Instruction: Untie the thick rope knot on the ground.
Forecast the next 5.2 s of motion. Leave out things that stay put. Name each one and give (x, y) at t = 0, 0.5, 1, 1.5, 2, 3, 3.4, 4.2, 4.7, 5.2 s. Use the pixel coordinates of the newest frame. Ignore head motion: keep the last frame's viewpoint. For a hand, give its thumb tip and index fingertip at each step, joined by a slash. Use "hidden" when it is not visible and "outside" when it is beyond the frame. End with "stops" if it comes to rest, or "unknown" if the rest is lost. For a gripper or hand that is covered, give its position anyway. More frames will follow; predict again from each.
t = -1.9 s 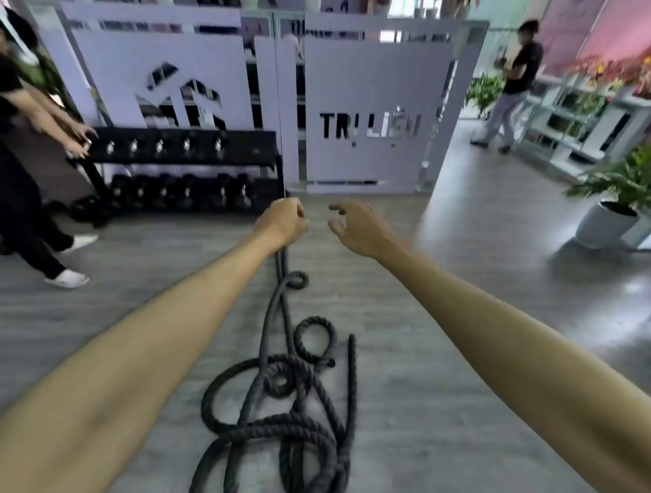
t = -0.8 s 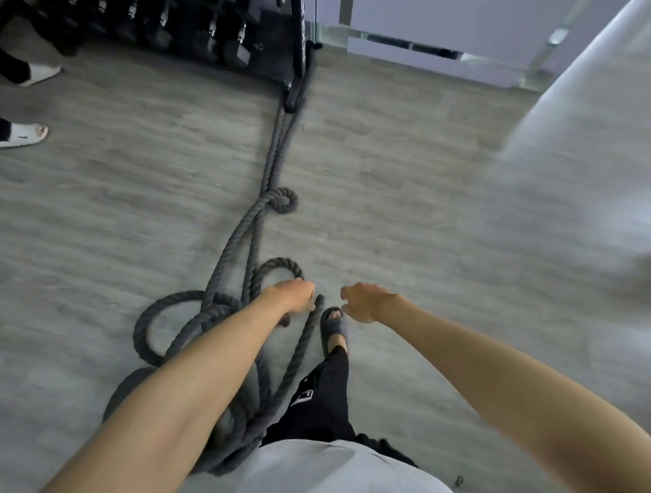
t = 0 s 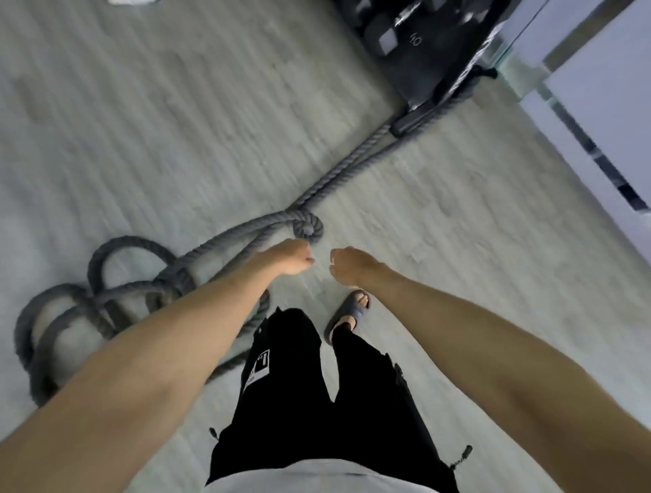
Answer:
thick dark gray battle rope: (178, 274) (178, 274) (281, 228) (300, 237) (268, 269) (250, 302) (273, 302) (228, 359) (218, 336) (199, 332)
left hand: (315, 254)/(306, 255) (318, 205)/(316, 210) (300, 206)/(296, 205) (302, 218)/(291, 218) (314, 231)/(302, 243) (344, 283)/(331, 288) (322, 313)/(298, 323) (329, 379)/(313, 365) (311, 373)/(291, 379) (286, 366)/(279, 371)
right hand: (333, 262)/(336, 260) (336, 204)/(336, 209) (320, 214)/(318, 206) (323, 223)/(322, 221) (325, 237)/(328, 243) (345, 276)/(344, 279) (327, 291)/(330, 294) (327, 335)/(331, 337) (327, 361)/(321, 355) (231, 392)/(232, 390)

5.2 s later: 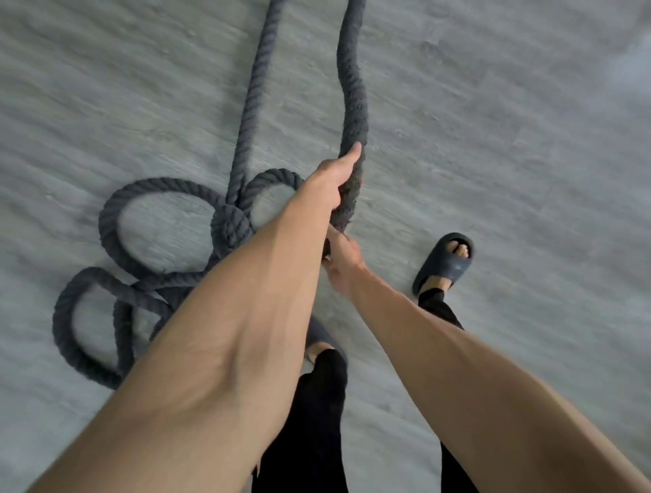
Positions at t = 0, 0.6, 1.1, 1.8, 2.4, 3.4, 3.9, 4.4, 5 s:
thick dark gray battle rope: (232, 224) (204, 284) (172, 373) (154, 402) (126, 421) outside outside outside outside
left hand: (364, 150)/(358, 180) (283, 282)/(275, 295) (231, 362)/(250, 376) (153, 400)/(163, 393) (115, 423)/(106, 421) outside outside outside outside
right hand: (312, 217)/(312, 228) (328, 222)/(305, 255) (242, 335)/(253, 343) (236, 344)/(238, 353) (194, 370)/(212, 369) outside outside outside outside

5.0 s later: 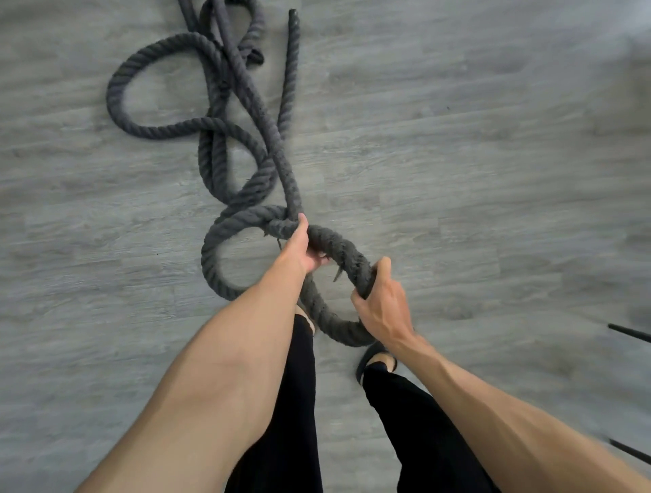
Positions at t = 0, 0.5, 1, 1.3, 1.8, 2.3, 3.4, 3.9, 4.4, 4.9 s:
thick dark gray battle rope: (264, 183) (284, 198) (290, 253) (349, 346) (383, 390) outside outside outside outside outside
left hand: (313, 212)/(324, 230) (419, 350)/(395, 315) (389, 376)/(393, 371) (419, 398)/(425, 417) outside outside outside outside outside outside
right hand: (358, 294)/(374, 282) (409, 311)/(405, 316) (428, 409)/(420, 421) outside (460, 469)/outside outside outside outside outside outside

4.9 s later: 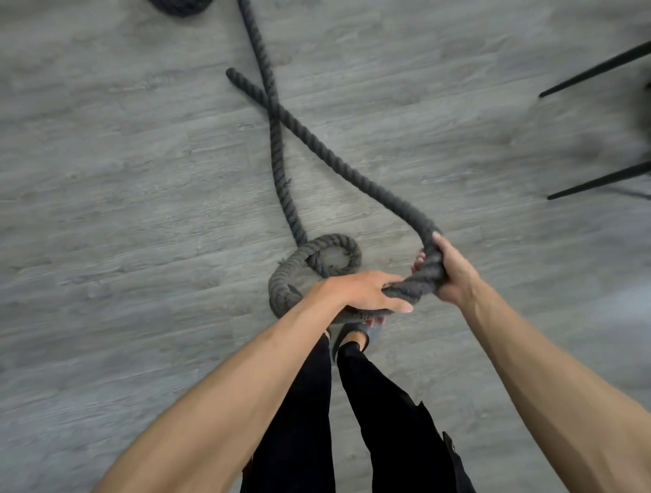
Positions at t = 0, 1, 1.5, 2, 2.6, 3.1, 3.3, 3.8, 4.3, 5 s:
thick dark gray battle rope: (305, 234) (348, 145) (361, 122) (371, 143) (388, 145) (511, 9) outside outside outside (222, 18)
left hand: (414, 306)/(409, 291) (363, 66)/(359, 82) (427, 95)/(424, 91) (415, 186)/(411, 176) (446, 162)/(430, 161) outside outside outside outside outside
right hand: (435, 230)/(421, 249) (460, 234)/(459, 221) (491, 128)/(479, 153) (451, 186)/(450, 189) (474, 172)/(469, 179) (513, 26)/(496, 33) outside outside outside outside

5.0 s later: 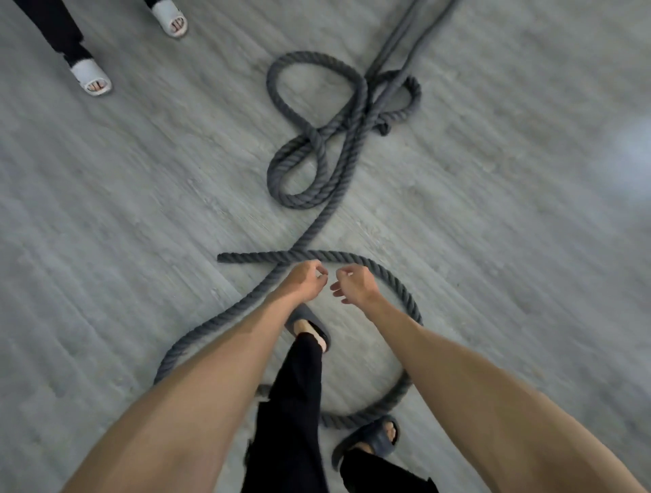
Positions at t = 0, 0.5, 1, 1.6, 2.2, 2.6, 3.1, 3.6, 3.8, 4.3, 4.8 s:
thick dark gray battle rope: (331, 203) (331, 203) (331, 203) (331, 203) (314, 167) (289, 119) (284, 109) (269, 119) (273, 128) (267, 122) (281, 132)
left hand: (325, 274)/(326, 274) (227, 132)/(231, 144) (232, 63)/(236, 71) (294, 133)/(306, 121) (279, 100)/(284, 90) (244, 33)/(233, 31) (169, 13)/(162, 9) (108, 29)/(111, 32) (99, 29)/(117, 50) (181, 24)/(177, 36) (161, 45)/(162, 53)
right hand: (342, 274)/(334, 281) (278, 132)/(278, 146) (269, 98)/(270, 110) (277, 159)/(291, 171) (242, 95)/(248, 105) outside/(204, 32) (187, 40)/(183, 55) (158, 11)/(155, 36) (158, 29)/(158, 39) (94, 15)/(111, 34) (203, 88)/(217, 104)

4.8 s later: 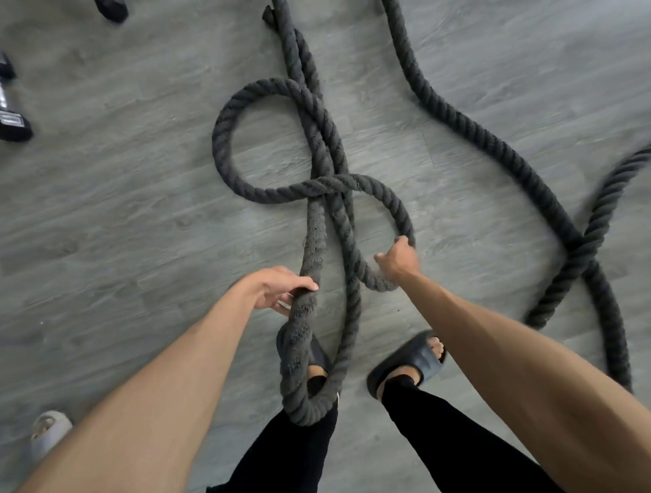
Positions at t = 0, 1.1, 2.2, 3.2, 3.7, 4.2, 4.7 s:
thick dark gray battle rope: (336, 188) (339, 163) (351, 226) hidden hidden hidden hidden
left hand: (317, 289)/(312, 294) (310, 178)/(285, 176) (276, 142)/(334, 160) outside outside outside outside
right hand: (374, 255)/(396, 247) (346, 176)/(360, 164) (339, 259)/(377, 244) outside outside outside outside

